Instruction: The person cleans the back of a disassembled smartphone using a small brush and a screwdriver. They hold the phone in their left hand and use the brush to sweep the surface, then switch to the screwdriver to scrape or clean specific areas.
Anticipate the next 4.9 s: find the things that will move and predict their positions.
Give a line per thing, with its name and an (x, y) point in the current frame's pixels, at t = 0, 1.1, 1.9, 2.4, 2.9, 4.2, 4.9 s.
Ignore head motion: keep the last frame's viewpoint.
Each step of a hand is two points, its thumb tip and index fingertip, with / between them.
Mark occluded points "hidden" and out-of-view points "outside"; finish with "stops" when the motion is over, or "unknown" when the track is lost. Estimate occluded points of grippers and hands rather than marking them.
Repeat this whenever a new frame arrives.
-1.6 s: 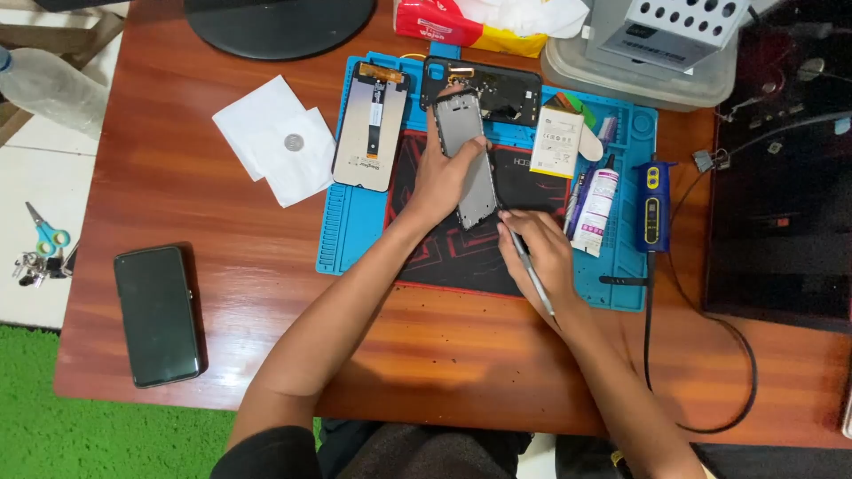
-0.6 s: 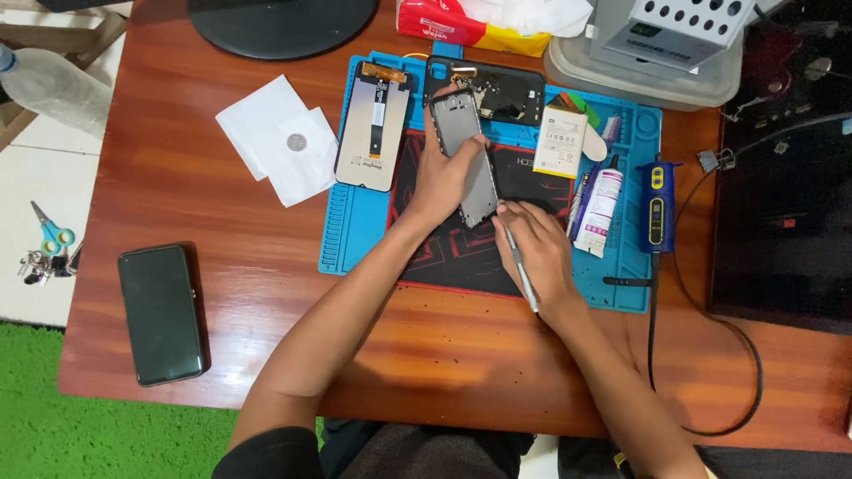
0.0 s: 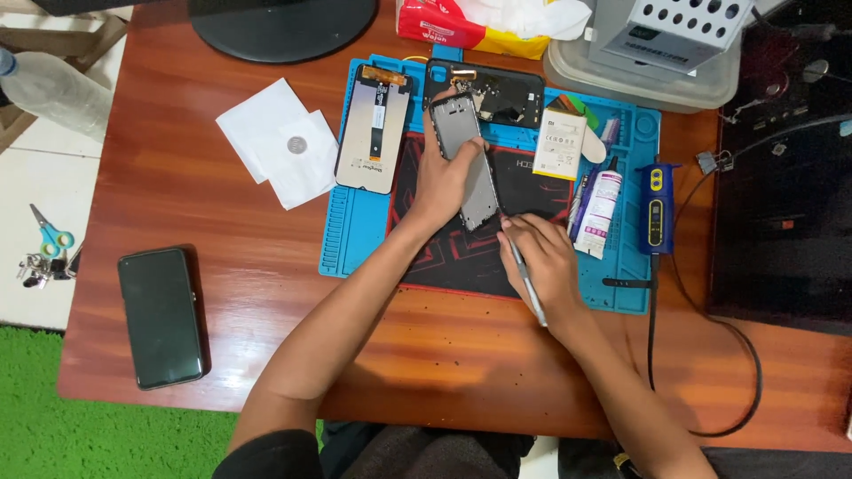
gray smartphone frame: (465, 161) (459, 157) (466, 171) (463, 162) (465, 166) (494, 184) (499, 185)
thin silver metal tool: (524, 275) (546, 248) (519, 218) (522, 224) (519, 229) (561, 162) (566, 168)
left hand: (484, 133)/(449, 95) (477, 126)/(457, 100) (492, 139)/(477, 113) (485, 131)/(469, 108) (479, 127)/(472, 104) (494, 119)/(526, 145) (488, 119)/(535, 167)
right hand: (500, 234)/(501, 227) (507, 201)/(507, 204) (500, 176)/(499, 186) (497, 184)/(497, 187) (497, 190)/(500, 194) (533, 127)/(534, 126) (541, 131)/(539, 133)

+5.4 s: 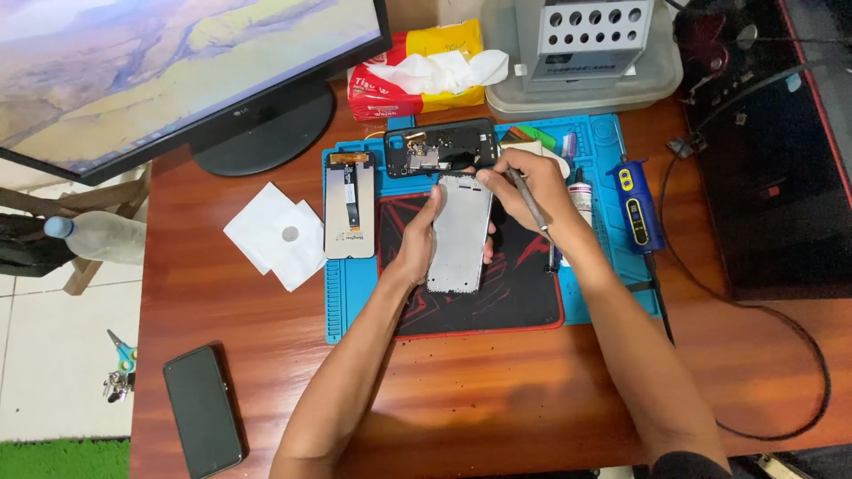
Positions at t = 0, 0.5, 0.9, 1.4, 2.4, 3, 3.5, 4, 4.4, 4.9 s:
gray smartphone frame: (459, 234) (461, 236) (462, 235) (460, 234) (443, 220) (441, 220) (440, 220) (443, 221) stops
left hand: (436, 181)/(492, 211) (441, 183)/(493, 211) (432, 174)/(499, 213) (430, 179)/(495, 215) (403, 173)/(474, 194) (397, 173)/(467, 192) (398, 175)/(467, 193) (403, 177)/(468, 194) (403, 177)/(471, 197) (412, 176)/(477, 198)
right hand: (487, 174)/(495, 176) (485, 175)/(491, 178) (500, 174)/(500, 185) (489, 173)/(483, 168) (484, 177)/(481, 165) (469, 174)/(472, 169) (469, 173)/(472, 168) (476, 169)/(481, 166) stops

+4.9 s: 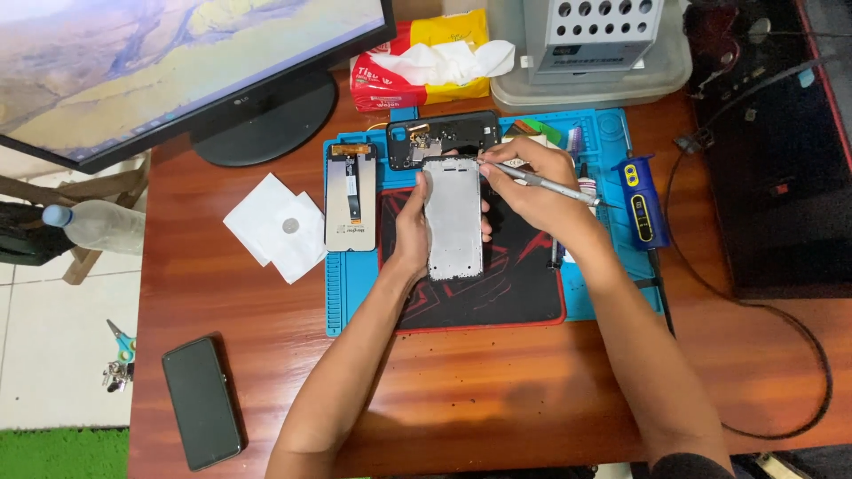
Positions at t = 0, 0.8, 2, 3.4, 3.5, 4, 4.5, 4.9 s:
thin silver metal tool: (543, 182) (540, 187) (527, 198) (494, 225) (494, 225) (503, 218) (502, 222) (510, 222)
left hand: (416, 168)/(482, 192) (422, 171)/(474, 178) (432, 180)/(451, 167) (418, 155)/(433, 139) (420, 156)/(434, 141) (415, 153)/(434, 139) (420, 155)/(444, 146) (420, 154)/(438, 139)
right hand: (485, 165)/(490, 160) (491, 169)/(492, 162) (479, 172)/(486, 170) (463, 175)/(470, 173) stops

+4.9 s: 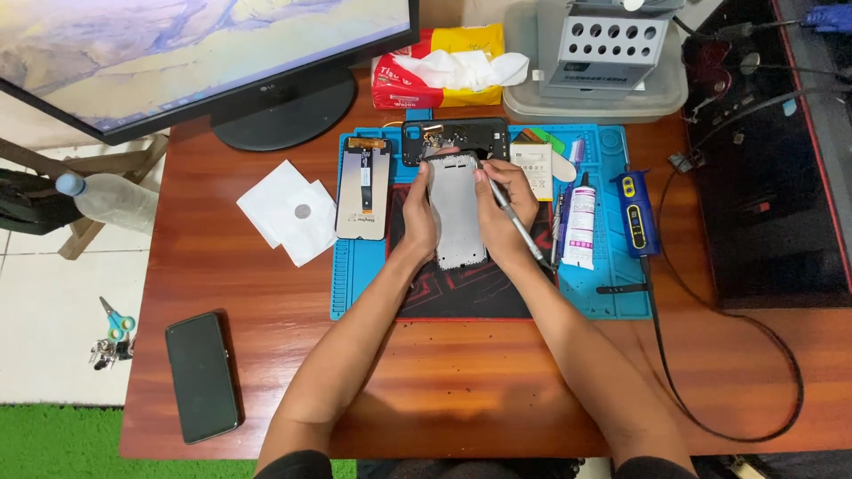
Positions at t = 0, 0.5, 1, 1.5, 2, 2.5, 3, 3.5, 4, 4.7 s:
thin silver metal tool: (515, 220) (517, 217) (513, 220) (519, 212) (512, 218) (547, 193) (534, 190) (537, 188) (542, 183) (522, 194)
left hand: (438, 149)/(454, 138) (438, 154)/(456, 146) (432, 148)/(448, 139) (436, 150)/(450, 139) (433, 150)/(447, 140) (413, 155)/(459, 147) (437, 167)/(473, 157) (432, 163)/(479, 165) (437, 168)/(473, 155) (435, 167)/(471, 154)
right hand: (481, 171)/(486, 169) (480, 171)/(485, 168) (478, 173)/(484, 173) (478, 173)/(485, 170) (478, 171)/(485, 172) (493, 158)/(495, 159) (481, 161)/(486, 161) (493, 162)/(491, 161) stops

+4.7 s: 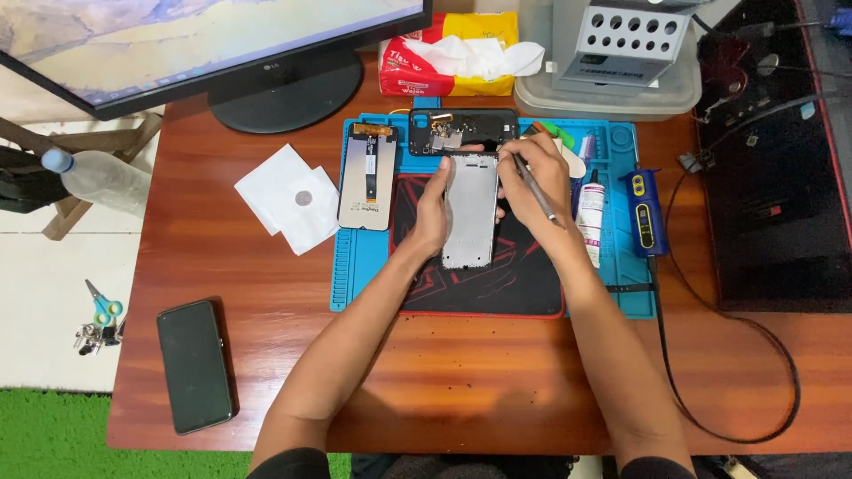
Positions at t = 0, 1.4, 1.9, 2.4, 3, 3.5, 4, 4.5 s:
thin silver metal tool: (534, 188) (553, 184) (516, 209) (538, 194) (517, 216) (568, 196) (551, 191) (550, 193)
right hand: (505, 156)/(499, 154) (518, 140)/(518, 153) (503, 145)/(511, 153) (504, 150)/(510, 149) (508, 154)/(507, 155) (536, 140)/(528, 169) (498, 155)/(505, 146) (505, 162)/(506, 160)

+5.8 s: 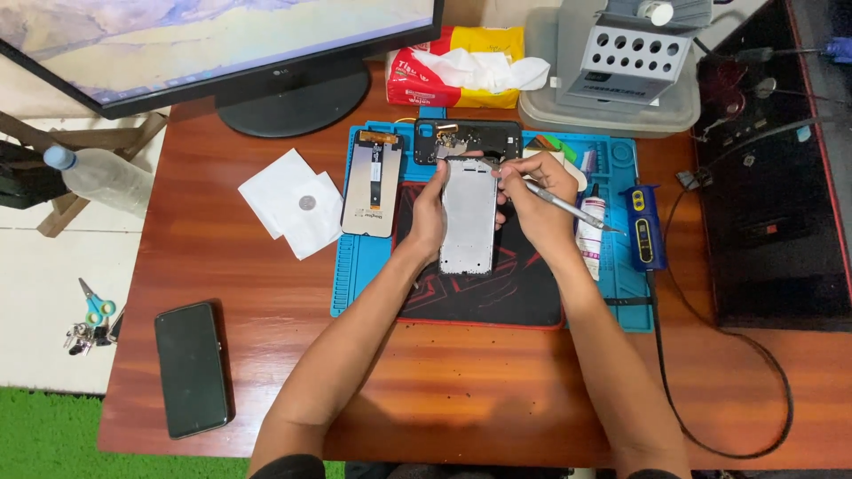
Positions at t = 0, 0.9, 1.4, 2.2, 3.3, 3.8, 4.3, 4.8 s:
gray smartphone frame: (469, 216) (471, 217) (472, 217) (476, 219) (474, 226) (472, 228) (477, 237) (479, 242)
thin silver metal tool: (559, 204) (561, 203) (560, 198) (553, 198) (550, 198) (542, 205) (538, 215) (529, 218)
left hand: (443, 155)/(486, 154) (441, 153)/(491, 162) (451, 159)/(492, 171) (458, 160)/(497, 162) (450, 162)/(500, 181) (455, 166)/(493, 174) (470, 172)/(503, 177) (480, 170)/(504, 171)
right hand: (509, 171)/(511, 172) (507, 171)/(507, 172) (503, 170)/(505, 175) (497, 172)/(500, 173) (493, 175)/(498, 177) (479, 185)/(485, 179) (480, 187)/(492, 169) (499, 181)/(493, 180)

